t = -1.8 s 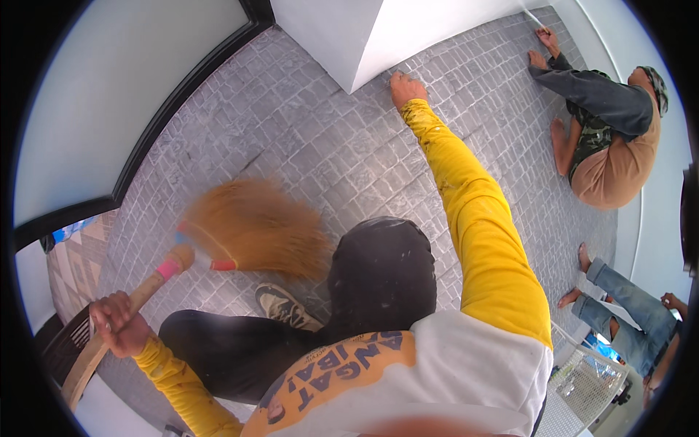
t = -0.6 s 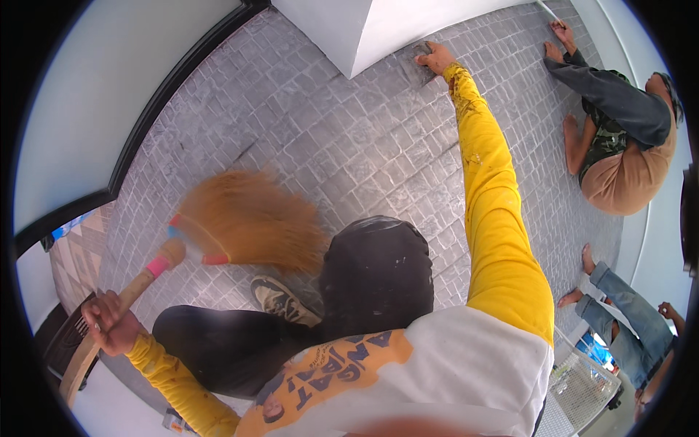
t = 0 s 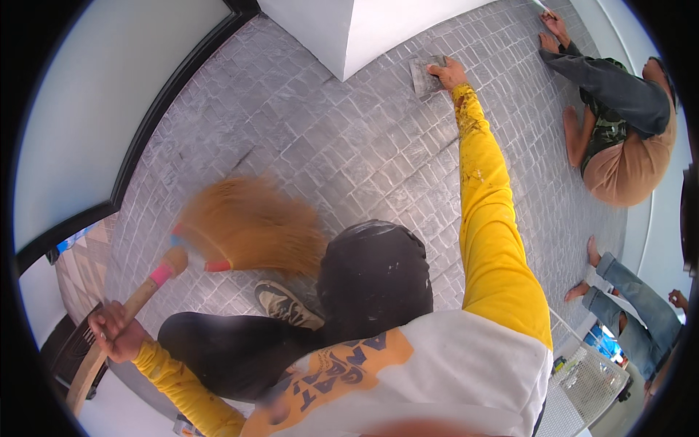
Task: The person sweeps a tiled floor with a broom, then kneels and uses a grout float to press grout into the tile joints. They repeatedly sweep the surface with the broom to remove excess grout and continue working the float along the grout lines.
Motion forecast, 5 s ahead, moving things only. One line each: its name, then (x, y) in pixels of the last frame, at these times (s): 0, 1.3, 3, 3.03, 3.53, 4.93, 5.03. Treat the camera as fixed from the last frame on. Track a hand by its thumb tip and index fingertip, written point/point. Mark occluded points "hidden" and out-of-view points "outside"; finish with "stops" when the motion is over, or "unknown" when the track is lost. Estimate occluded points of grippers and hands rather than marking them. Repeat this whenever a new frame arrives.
flat metal grout scraper: (426, 76) (424, 61) (435, 61) (436, 60) (434, 58) (441, 54) (438, 50)
left hand: (99, 334)/(103, 323) (98, 328)/(102, 316) (96, 330)/(90, 301) (97, 332)/(90, 303) (96, 326)/(89, 298) (98, 324)/(77, 293) (98, 323)/(76, 291)
right hand: (429, 64)/(434, 60) (415, 57)/(425, 41) (429, 51)/(434, 40) (428, 50)/(433, 40) (425, 49)/(427, 40) (432, 46)/(433, 38) (434, 46)/(435, 38)

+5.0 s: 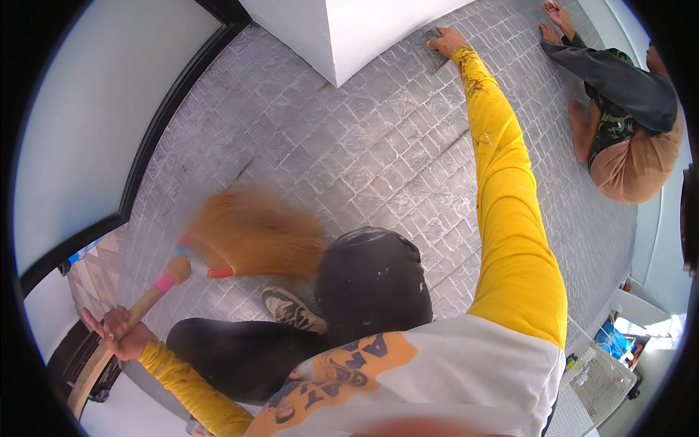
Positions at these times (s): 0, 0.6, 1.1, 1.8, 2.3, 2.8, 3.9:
straw broom with wooden handle: (178, 269) (179, 268) (180, 269) (179, 269) (176, 275) (171, 282) (206, 276)
flat metal grout scraper: (435, 48) (440, 51) (434, 53) (391, 60) (393, 57) (383, 105) (82, 225)
left hand: (109, 332)/(88, 302) (109, 330)/(88, 301) (111, 330)/(89, 297) (113, 325)/(90, 291) (115, 328)/(92, 295) (112, 317)/(94, 280) (79, 234)/(91, 226)
right hand: (430, 44)/(432, 36) (431, 47)/(436, 38) (431, 47)/(434, 34) (399, 62)/(389, 56) (400, 60)/(392, 51) (386, 107)/(383, 97) (303, 262)/(286, 233)

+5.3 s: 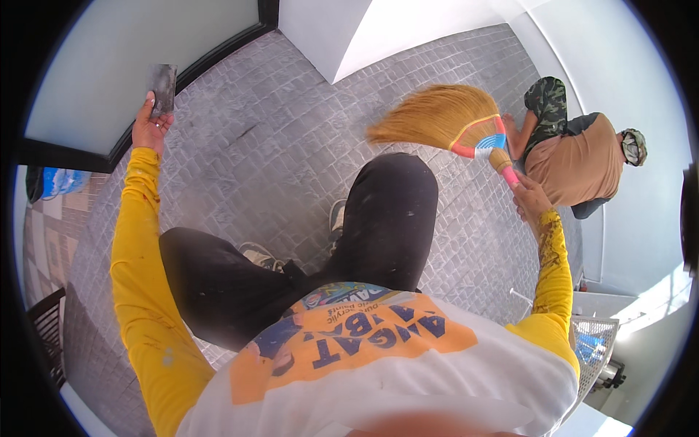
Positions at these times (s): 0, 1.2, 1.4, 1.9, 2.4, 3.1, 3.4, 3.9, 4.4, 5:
straw broom with wooden handle: (499, 160) (498, 141) (478, 124) (330, 151) (289, 160) (314, 178) (314, 174) (317, 174) (411, 221) (538, 393)
flat metal grout scraper: (163, 91) (174, 89) (176, 87) (181, 82) (186, 101) (247, 123) (249, 101) (174, 190) hidden hidden
left hand: (150, 98)/(158, 92) (158, 94)/(166, 91) (160, 93)/(168, 90) (164, 89)/(178, 76) (174, 102)/(183, 99) (229, 107)/(230, 111) (241, 73)/(242, 84) (170, 149)/(177, 161) (31, 210)/(68, 287) unknown
right hand: (513, 184)/(512, 172) (520, 157)/(512, 149) (489, 143)/(487, 140) (360, 157)/(349, 150) (366, 186)/(359, 171) (376, 208)/(369, 191) (369, 205)/(363, 188) (358, 196)/(356, 187) (411, 264)/(410, 252) (532, 408)/(522, 403)

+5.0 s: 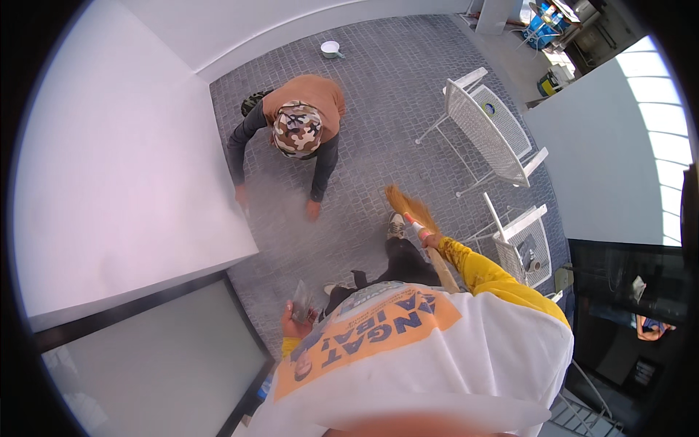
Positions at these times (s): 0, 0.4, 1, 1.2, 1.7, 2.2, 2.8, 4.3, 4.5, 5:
straw broom with wooden handle: (424, 232) (433, 193) (411, 114) (406, 83) (411, 68) (436, 54) (426, 28) (406, 69) stops
flat metal grout scraper: (300, 303) (369, 168) (363, 40) (350, 23) (323, 63) (353, 20) outside (447, 13) (443, 12) (438, 3)
left hand: (289, 302)/(301, 300) (351, 175)/(364, 175) (348, 36)/(355, 39) (340, 23)/(347, 27) (313, 61)/(318, 67) (347, 16)/(352, 21) outside (406, 50)/(403, 57) stops
right hand: (420, 246)/(423, 243) (450, 176)/(447, 184) (430, 65)/(421, 67) (428, 37)/(418, 40) (427, 16)/(421, 22) (441, 1)/(440, 4) outside (449, 12)/(446, 13) (448, 10)/(444, 10) (443, 1)/(438, 0)

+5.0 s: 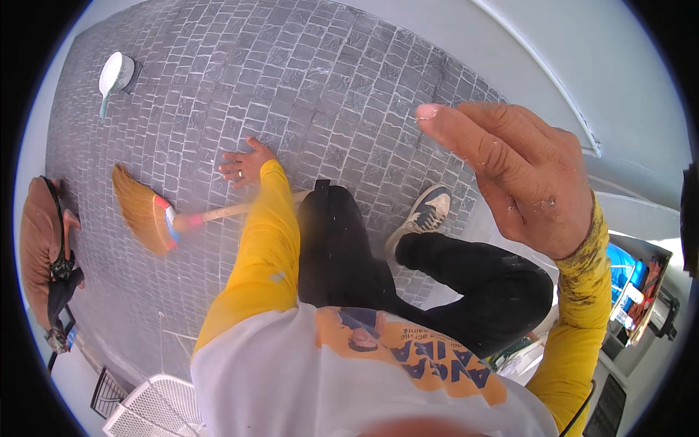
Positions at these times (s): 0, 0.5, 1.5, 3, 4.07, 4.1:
flat metal grout scraper: (424, 118) (413, 164) (424, 146) (422, 142) (421, 150) (422, 151)
right hand: (492, 142)/(445, 109) (419, 165)/(414, 139) (417, 143)/(418, 128) (426, 128)/(427, 124) (414, 144)/(419, 128) (414, 145)/(418, 129)

